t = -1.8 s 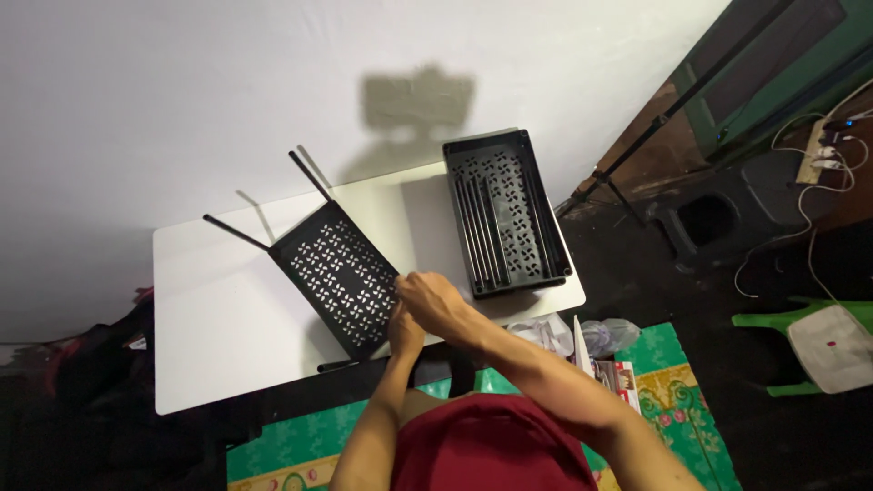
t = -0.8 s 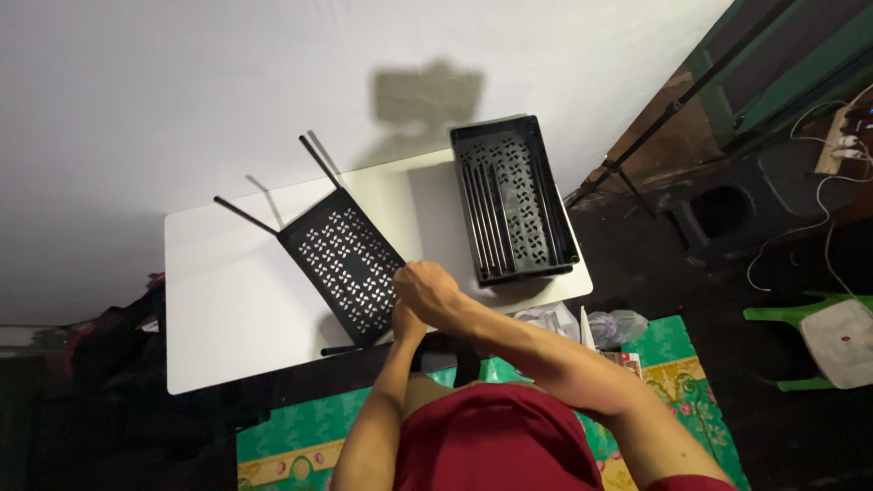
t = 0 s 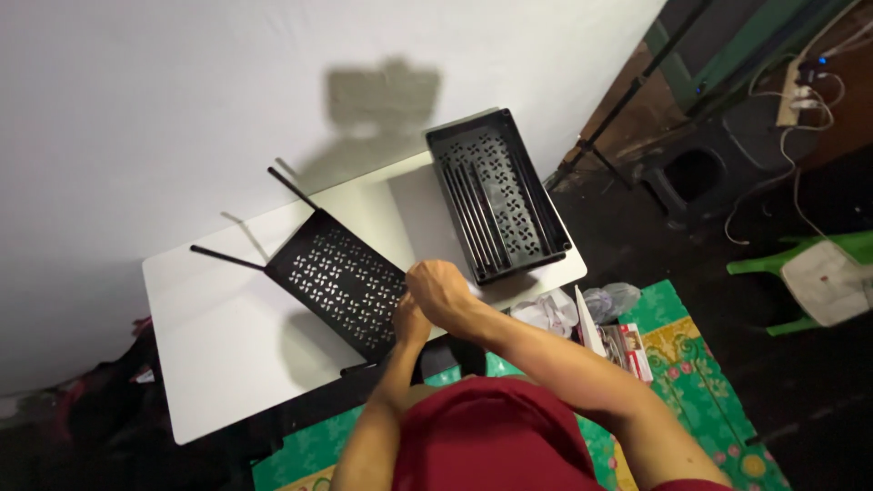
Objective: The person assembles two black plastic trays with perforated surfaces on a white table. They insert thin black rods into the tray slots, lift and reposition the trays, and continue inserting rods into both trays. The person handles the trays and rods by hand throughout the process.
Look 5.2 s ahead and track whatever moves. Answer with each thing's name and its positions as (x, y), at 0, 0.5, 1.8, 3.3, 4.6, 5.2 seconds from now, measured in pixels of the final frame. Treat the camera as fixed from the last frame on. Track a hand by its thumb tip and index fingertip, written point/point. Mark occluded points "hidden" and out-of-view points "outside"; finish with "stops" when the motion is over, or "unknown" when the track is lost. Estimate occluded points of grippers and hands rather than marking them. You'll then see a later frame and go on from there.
thin black rod: hidden hidden (508, 200) (387, 320) (391, 317) (402, 314)
left hand: (429, 301)/(427, 296) (431, 295)/(429, 288) (479, 324)/(477, 311) (404, 339)/(404, 331) (412, 332)/(411, 332) (412, 330)/(416, 320)
right hand: (425, 290)/(426, 286) (430, 288)/(428, 285) (530, 233)/(532, 225) (390, 343)/(384, 334) (399, 333)/(398, 328) (412, 330)/(412, 326)

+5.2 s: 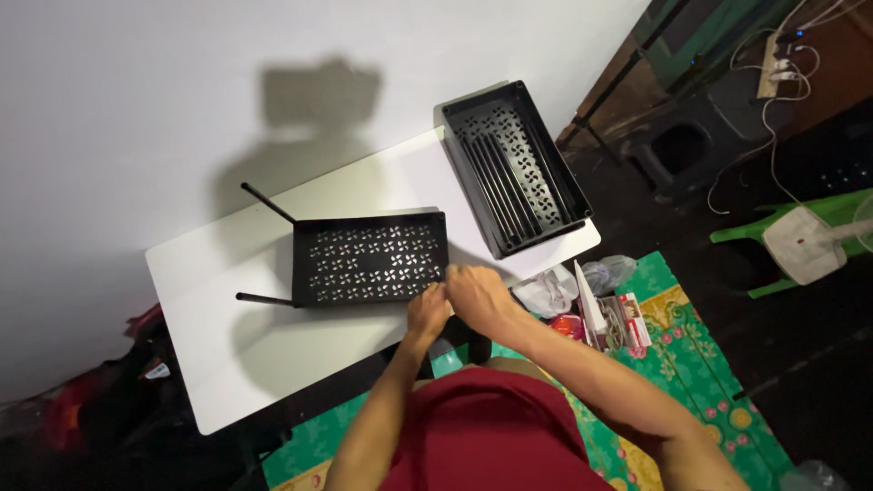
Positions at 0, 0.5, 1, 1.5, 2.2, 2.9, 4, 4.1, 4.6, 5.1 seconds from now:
thin black rod: (447, 276) (443, 274) (436, 278) (440, 286) (452, 279) (455, 281) (461, 269) stops
left hand: (443, 297)/(444, 288) (445, 299)/(443, 294) (443, 304)/(440, 297) (441, 300)/(438, 293) (442, 295)/(435, 292) (448, 299)/(444, 293) (449, 290)/(450, 286) (453, 289)/(455, 281) (453, 282)/(457, 271) (452, 276)/(456, 267)
right hand: (458, 291)/(458, 287) (456, 291)/(456, 287) (451, 297)/(445, 291) (451, 294)/(442, 284) (446, 291)/(448, 272) (450, 284)/(448, 276) (459, 272)/(456, 262) (461, 269)/(458, 260) (461, 268)/(459, 247) (459, 265)/(458, 253)

